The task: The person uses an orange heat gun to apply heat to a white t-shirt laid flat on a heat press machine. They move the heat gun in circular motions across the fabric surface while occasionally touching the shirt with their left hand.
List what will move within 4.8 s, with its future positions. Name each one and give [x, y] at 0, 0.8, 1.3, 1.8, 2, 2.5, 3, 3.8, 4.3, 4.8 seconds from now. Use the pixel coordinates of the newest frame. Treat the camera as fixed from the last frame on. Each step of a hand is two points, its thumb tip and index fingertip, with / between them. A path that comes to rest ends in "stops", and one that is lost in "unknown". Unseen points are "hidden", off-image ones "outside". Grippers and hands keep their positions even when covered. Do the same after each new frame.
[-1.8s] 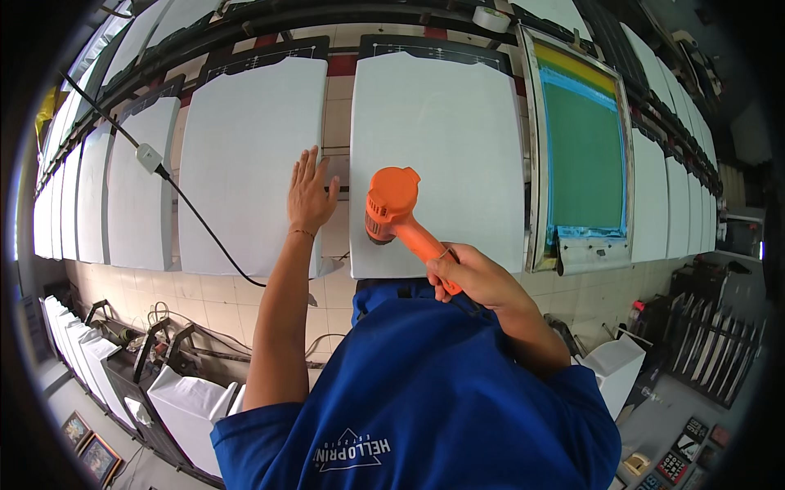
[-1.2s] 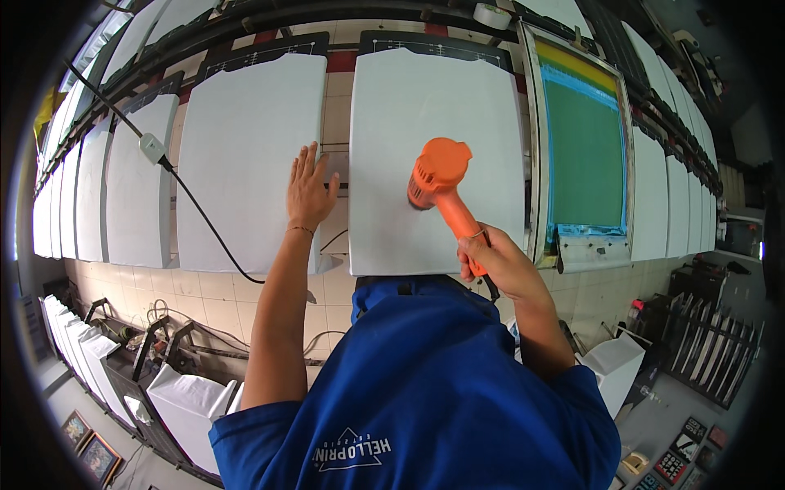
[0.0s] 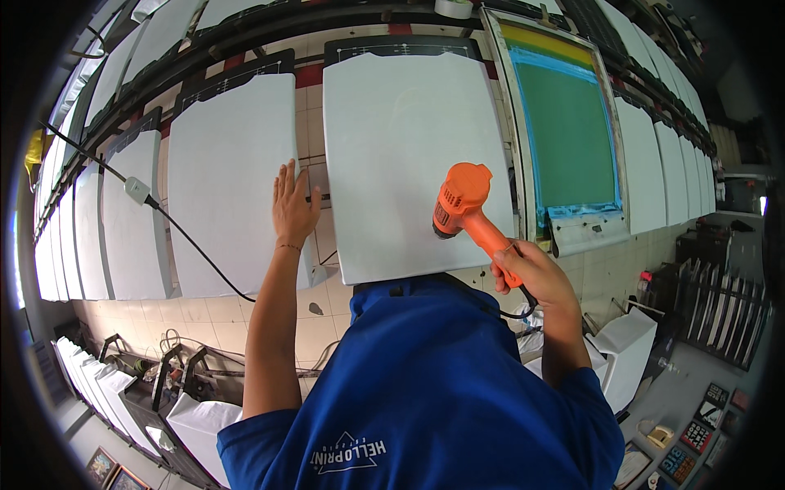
orange heat gun: [466, 206] [498, 176] [511, 167] [523, 187] [525, 187] [522, 168] [491, 168] [394, 166] [416, 172] [634, 258]
black power cord with white socket: [178, 228] [178, 228] [178, 228] [178, 228] [178, 228] [178, 228] [178, 228] [167, 222] [255, 238] [580, 254]
left hand: [314, 189]/[304, 171] [371, 189]/[352, 164] [405, 216]/[399, 183] unknown
right hand: [496, 250]/[493, 259] [507, 225]/[500, 234] [514, 212]/[505, 223] [528, 231]/[517, 241] [528, 233]/[518, 241] [521, 211]/[511, 221] [505, 217]/[496, 227] [406, 226]/[402, 227] [423, 229]/[416, 229] [618, 299]/[612, 279]

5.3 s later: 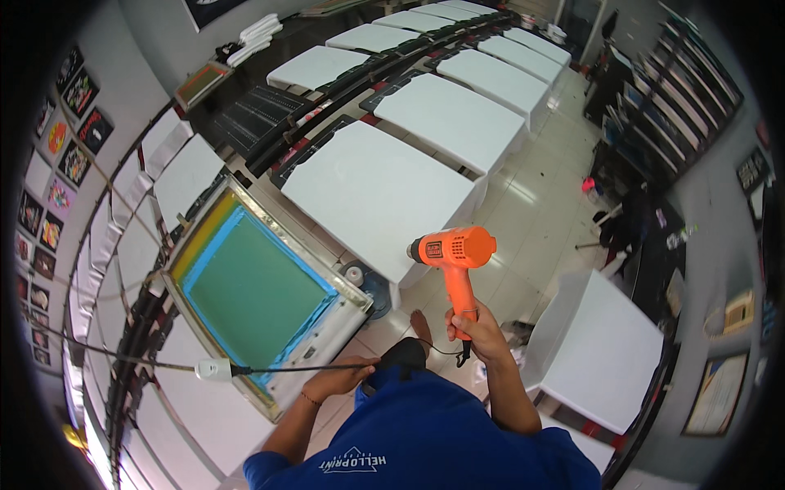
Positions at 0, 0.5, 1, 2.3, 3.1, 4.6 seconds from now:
orange heat gun: [456, 260] [425, 156] [318, 124] [316, 146] [302, 155] [327, 144]
black power cord with white socket: [280, 370] [352, 259] [334, 247] [320, 248] stops
left hand: [374, 369]/[379, 362] [426, 281]/[429, 283] [419, 272]/[421, 281] [493, 333]/[497, 336] [468, 300]/[470, 303] [469, 319]/[471, 323]
right hand: [454, 317]/[448, 298] [450, 183]/[440, 189] [338, 126]/[342, 137] [341, 148]/[347, 153] [328, 157]/[335, 162] [354, 146]/[361, 151]

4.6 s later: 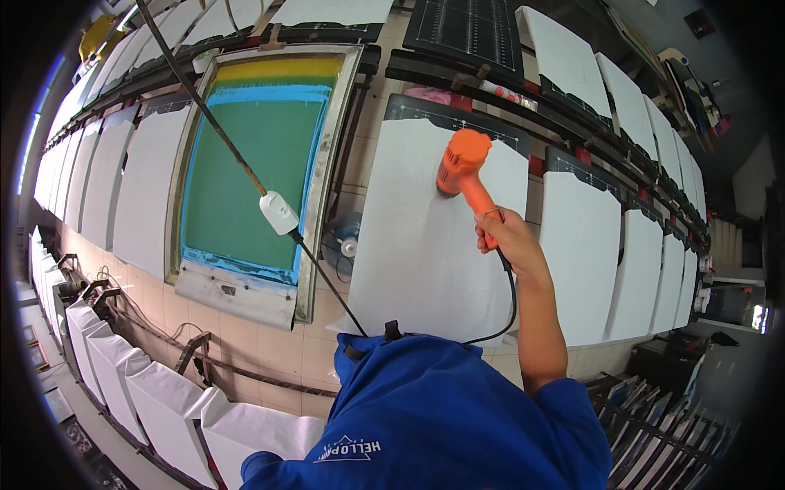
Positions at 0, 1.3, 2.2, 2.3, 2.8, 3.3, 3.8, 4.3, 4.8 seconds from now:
orange heat gun: [465, 169] [521, 170] [542, 170] [535, 174] [526, 186] [532, 201] [493, 179] [544, 217] [537, 237]
black power cord with white socket: [315, 263] [315, 263] [307, 262] [314, 268] [322, 275] [324, 280] stops
left hand: [359, 394]/[359, 390] [520, 435]/[532, 436] [359, 326]/[359, 334] [363, 330]/[361, 338] [371, 335]/[364, 334] [344, 293]/[343, 282] [356, 274]/[354, 270] [348, 295]/[347, 283] [450, 470]/[472, 458]
right hand: [477, 216]/[478, 222] [525, 209]/[522, 217] [535, 204]/[529, 213] [530, 207]/[524, 215] [534, 219]/[527, 229] [523, 236]/[518, 244] [505, 221]/[499, 229] [534, 254]/[529, 262] [535, 277]/[528, 282]

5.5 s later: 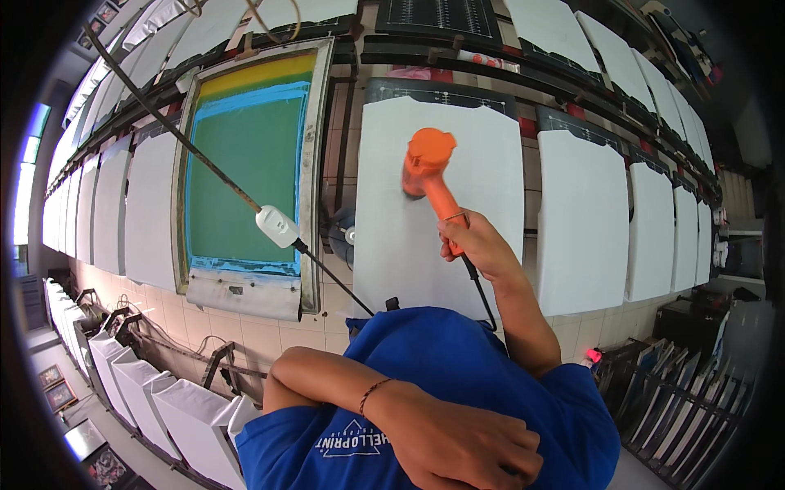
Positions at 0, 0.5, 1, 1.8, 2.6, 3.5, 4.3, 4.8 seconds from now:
orange heat gun: [429, 169] [411, 185] [532, 194] [473, 200] [404, 205] [457, 215] [540, 242] [397, 232]
left hand: outside outside outside outside outside [345, 291]/[347, 286] [349, 309]/[347, 315] [351, 310]/[348, 312]
right hand: [441, 222]/[441, 228] [431, 236]/[432, 242] [530, 236]/[525, 243] [483, 252]/[478, 255] [426, 257]/[422, 262] [469, 268]/[460, 270] [532, 280]/[525, 282] [418, 285]/[413, 288]

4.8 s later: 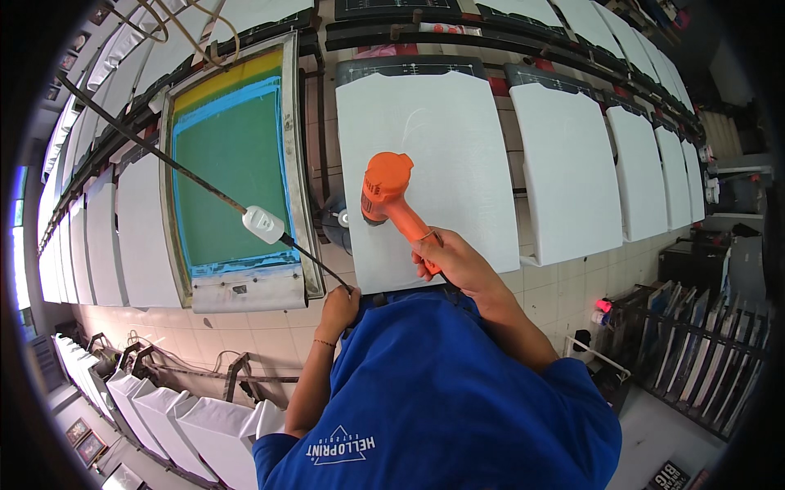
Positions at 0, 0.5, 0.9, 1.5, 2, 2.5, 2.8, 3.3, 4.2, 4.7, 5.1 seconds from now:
orange heat gun: [389, 195] [529, 194] [415, 201] [391, 231] [412, 221] [437, 203] [451, 220] [467, 190] [494, 201] [507, 199] [514, 221]
black power cord with white socket: [312, 257] [310, 228] [295, 255] [309, 277] [329, 259] [336, 243] [330, 235] stops
left hand: [356, 289]/[354, 293] [352, 266]/[352, 252] [345, 287]/[342, 274] [359, 305]/[360, 296] [391, 300]/[388, 305] [403, 291]/[398, 294] [392, 286]/[393, 286] [395, 215]/[384, 190] [408, 174]/[402, 147] [408, 179]/[407, 150] [407, 215]/[403, 186]
right hand: [418, 242]/[414, 249] [528, 233]/[522, 236] [445, 245]/[442, 251] [430, 266]/[434, 270] [452, 257]/[454, 262] [466, 250]/[467, 255] [482, 261]/[481, 267] [486, 240]/[484, 249] [509, 249]/[503, 256] [517, 247]/[511, 254] [527, 265]/[517, 270]

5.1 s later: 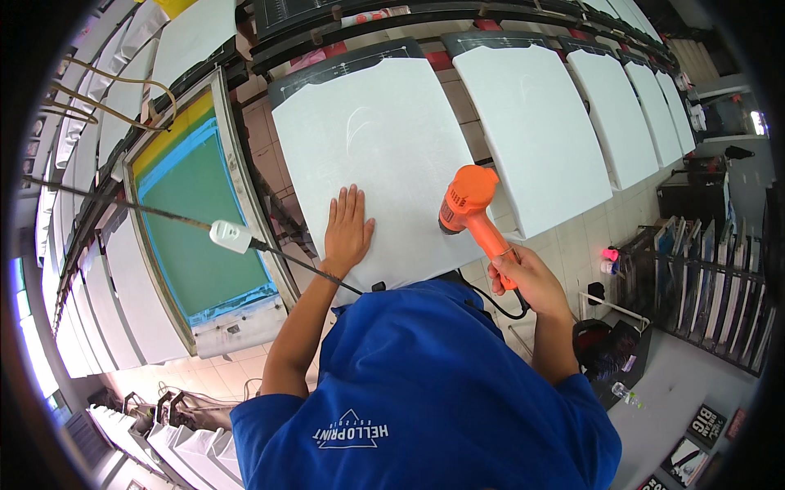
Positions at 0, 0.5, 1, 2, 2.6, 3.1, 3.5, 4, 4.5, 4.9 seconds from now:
orange heat gun: [472, 207] [469, 181] [495, 202] [470, 162] [386, 163] [340, 174] [467, 165] [597, 142] [543, 46] [523, 48]
black power cord with white socket: [290, 257] [290, 257] [290, 257] [290, 257] [290, 257] [301, 266] [441, 245] [548, 199] [431, 228] [442, 152]
right hand: [495, 254]/[488, 259] [492, 234]/[484, 240] [517, 248]/[510, 255] [479, 213]/[477, 221] [420, 206]/[421, 214] [374, 223]/[374, 222] [497, 219]/[484, 213] [612, 176]/[601, 176] [563, 64]/[549, 67] [544, 66]/[531, 72]

